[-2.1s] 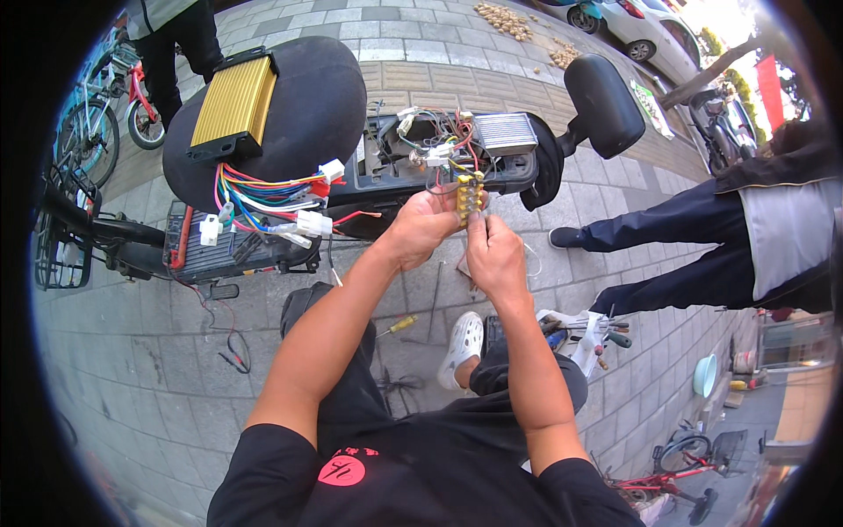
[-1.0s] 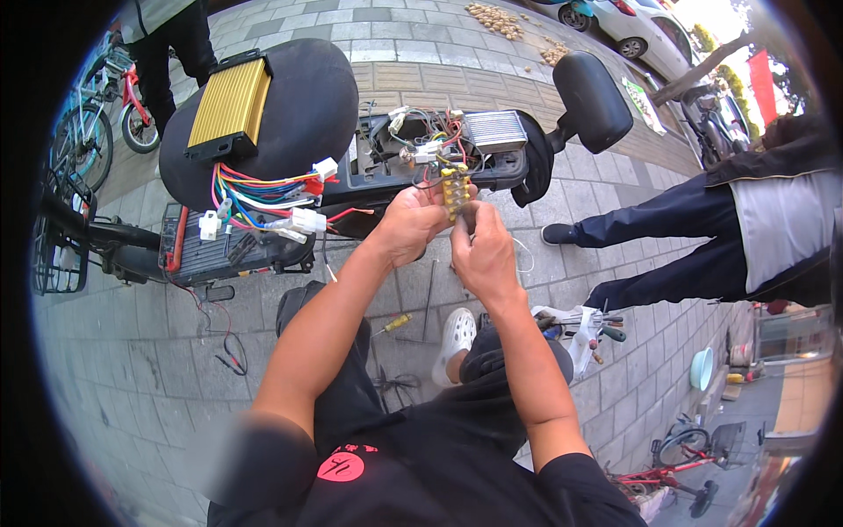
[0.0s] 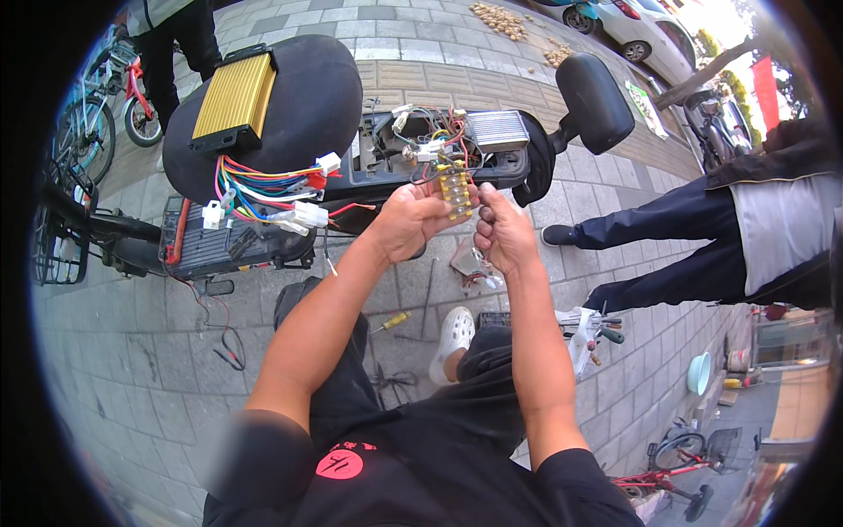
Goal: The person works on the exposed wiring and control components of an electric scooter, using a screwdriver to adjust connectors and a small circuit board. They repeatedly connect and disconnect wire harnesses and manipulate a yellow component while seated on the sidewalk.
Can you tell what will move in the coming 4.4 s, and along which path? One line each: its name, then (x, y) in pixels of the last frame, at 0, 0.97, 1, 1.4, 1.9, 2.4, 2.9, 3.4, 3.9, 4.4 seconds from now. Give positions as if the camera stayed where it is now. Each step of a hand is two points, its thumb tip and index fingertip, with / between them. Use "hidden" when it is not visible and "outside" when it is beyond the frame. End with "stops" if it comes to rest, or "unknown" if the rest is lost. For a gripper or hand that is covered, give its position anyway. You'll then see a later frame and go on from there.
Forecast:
yellow terminal block: (456, 188) (452, 189) (453, 188) (441, 186) (447, 188) (451, 190) (451, 188) (450, 190) (459, 205) (460, 190)
left hand: (449, 209)/(464, 179) (449, 202)/(456, 182) (449, 202)/(456, 182) (427, 191)/(442, 179) (437, 199)/(449, 188) (434, 200)/(446, 189) (436, 201)/(442, 200) (438, 204)/(442, 200) (444, 209)/(448, 202) (447, 208)/(450, 203)
right hand: (486, 191)/(477, 196) (493, 192)/(487, 197) (496, 191)/(491, 196) (477, 206)/(483, 205) (469, 217)/(483, 202) (470, 212)/(464, 211) (469, 208)/(463, 207) (489, 242)/(484, 234) (379, 127)/(379, 125) (300, 77)/(302, 70)

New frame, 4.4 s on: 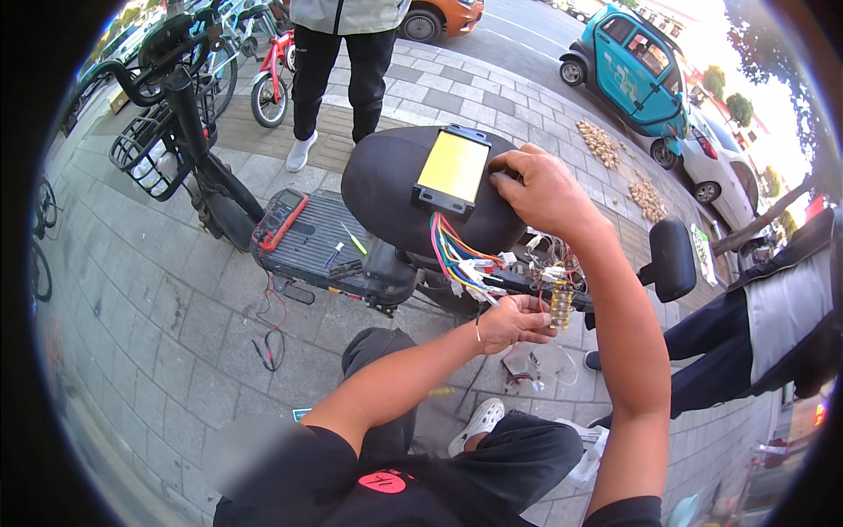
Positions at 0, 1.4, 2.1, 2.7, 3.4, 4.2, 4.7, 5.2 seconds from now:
yellow terminal block: (561, 304) (560, 305) (560, 300) (561, 308) (556, 306) (553, 297) (554, 275) (564, 292)
gold controller with wire harness: (453, 169) (453, 169) (453, 169) (453, 169) (453, 169) (448, 171) (436, 222) (496, 339)
left hand: (548, 315)/(549, 311) (548, 316)/(549, 312) (546, 307)/(548, 309) (545, 309)/(549, 310) (540, 312)/(543, 309) (538, 301)/(542, 300) (535, 281)/(542, 282) (533, 305)/(543, 300)
right hand: (502, 178)/(498, 169) (507, 199)/(510, 195) (507, 179)/(513, 164) (565, 328)/(559, 322) (502, 302)/(515, 274) (516, 304)/(509, 298) (552, 303)/(546, 298) (548, 346)/(555, 335)

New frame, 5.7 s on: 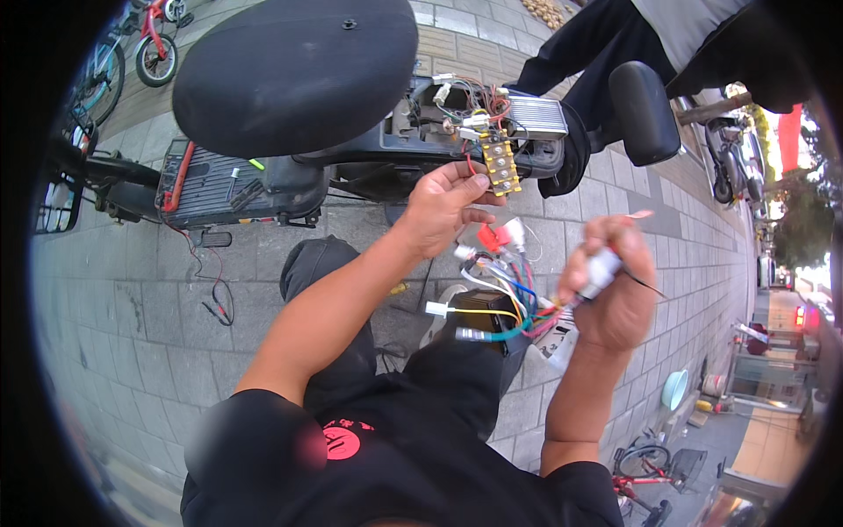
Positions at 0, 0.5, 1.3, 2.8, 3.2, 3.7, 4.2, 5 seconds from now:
yellow terminal block: (499, 162) (489, 164) (480, 169) (481, 173) (481, 167) (484, 162) (486, 167) (486, 170)
gold controller with wire harness: (482, 316) (517, 261) (517, 253) (500, 222) (508, 225) (511, 229) (526, 220) (530, 227)
left hand: (483, 179)/(490, 172) (483, 193)/(480, 165) (481, 190)/(468, 170) (477, 189)/(471, 172) (480, 186)/(471, 169) (482, 188)/(474, 168) (482, 192)/(471, 174) (480, 194)/(471, 176)
right hand: (628, 232)/(606, 232) (517, 206)/(515, 207) (508, 188)/(519, 186) (519, 174)/(511, 170) (537, 179)/(525, 169) (514, 175)/(509, 176) (511, 175)/(520, 187) (510, 184)/(526, 189)

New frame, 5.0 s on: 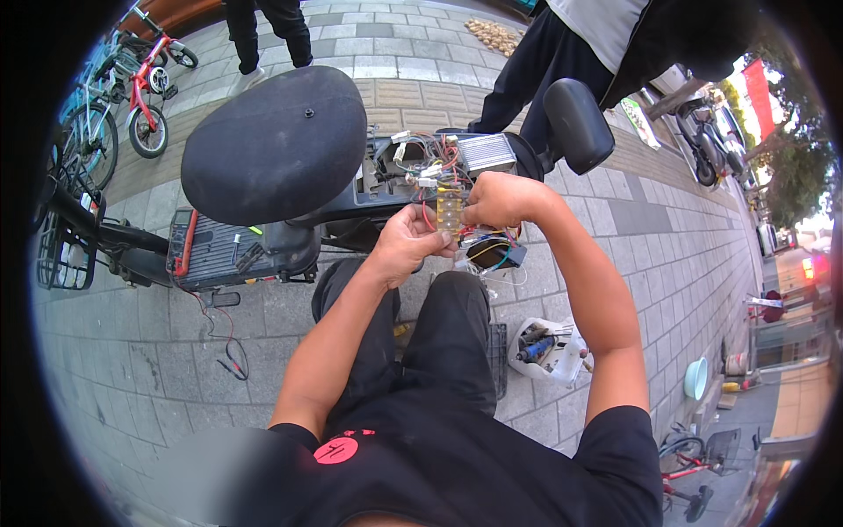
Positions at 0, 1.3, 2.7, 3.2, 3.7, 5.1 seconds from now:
yellow terminal block: (449, 211) (440, 225) (443, 217) (445, 220) (449, 221) (448, 226)
gold controller with wire harness: (493, 253) (494, 313) (439, 316) (439, 316) (441, 328) (450, 310)
left hand: (446, 233)/(438, 219) (435, 246)/(423, 228) (428, 231)/(431, 221) (436, 232)/(436, 222) (436, 235)/(438, 222) (436, 274)/(445, 255)
right hand: (469, 219)/(486, 221) (454, 330)/(444, 318) (455, 276)/(455, 272) (429, 350)/(424, 340) (405, 378)/(397, 368) (464, 272)/(456, 279)

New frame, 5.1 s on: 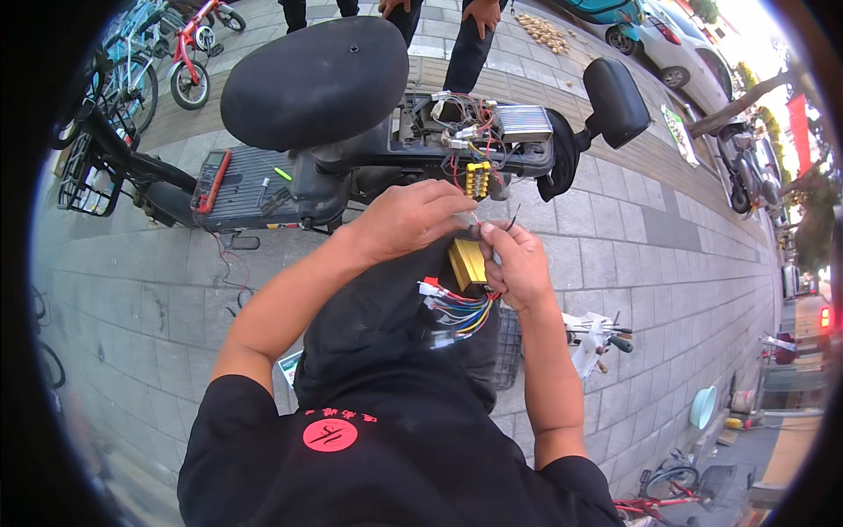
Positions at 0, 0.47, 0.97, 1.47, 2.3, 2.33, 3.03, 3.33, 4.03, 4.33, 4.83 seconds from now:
gold controller with wire harness: (469, 263) (467, 273) (455, 285) (466, 287) (470, 301) (471, 300) (476, 304) (466, 306) (443, 305) (446, 307) (435, 326)
left hand: (459, 223)/(471, 202) (455, 222)/(448, 226) (434, 261)/(430, 253) (428, 281)/(414, 299) (397, 315)/(392, 320) (394, 322)/(390, 319) (389, 330)/(383, 340) (399, 321)/(397, 314) (416, 275)/(412, 308) (421, 304)/(415, 317) (421, 295)/(428, 284)
right hand: (489, 226)/(479, 233) (474, 242)/(463, 247) (463, 265)/(456, 275) (432, 300)/(433, 292) (417, 328)/(419, 316) (416, 329)/(418, 316) (415, 347)/(415, 333) (418, 320)/(413, 323) (448, 313)/(456, 301) (444, 323)/(446, 313) (462, 307)/(456, 311)

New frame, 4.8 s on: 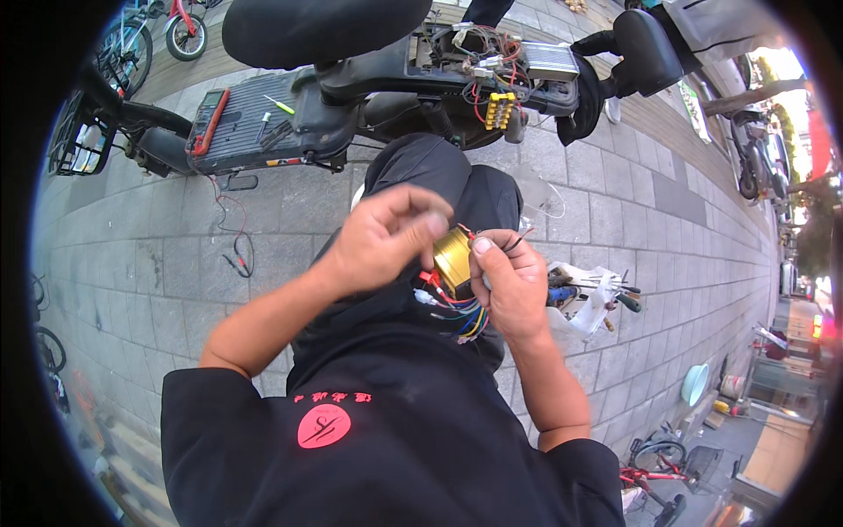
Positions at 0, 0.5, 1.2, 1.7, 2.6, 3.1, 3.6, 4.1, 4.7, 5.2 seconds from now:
gold controller with wire harness: (453, 258) (460, 264) (463, 258) (454, 252) (462, 264) (460, 257) (474, 264) (471, 266) (461, 249) (457, 246)
left hand: (438, 222)/(445, 213) (454, 239)/(449, 239) (460, 225)/(459, 227) (455, 215)/(450, 214) (469, 237)/(472, 229) (462, 227)/(464, 223) (469, 237)/(469, 238) (469, 234)/(466, 232) (447, 243)/(445, 248) (436, 260)/(433, 263)
right hand: (482, 240)/(475, 245) (476, 247)/(473, 253) (478, 238)/(472, 244) (477, 243)/(473, 248) (492, 231)/(481, 238) (475, 233)/(470, 227) (488, 244)/(489, 226) (483, 237)/(478, 238) (454, 269)/(453, 263) (453, 276)/(452, 263)

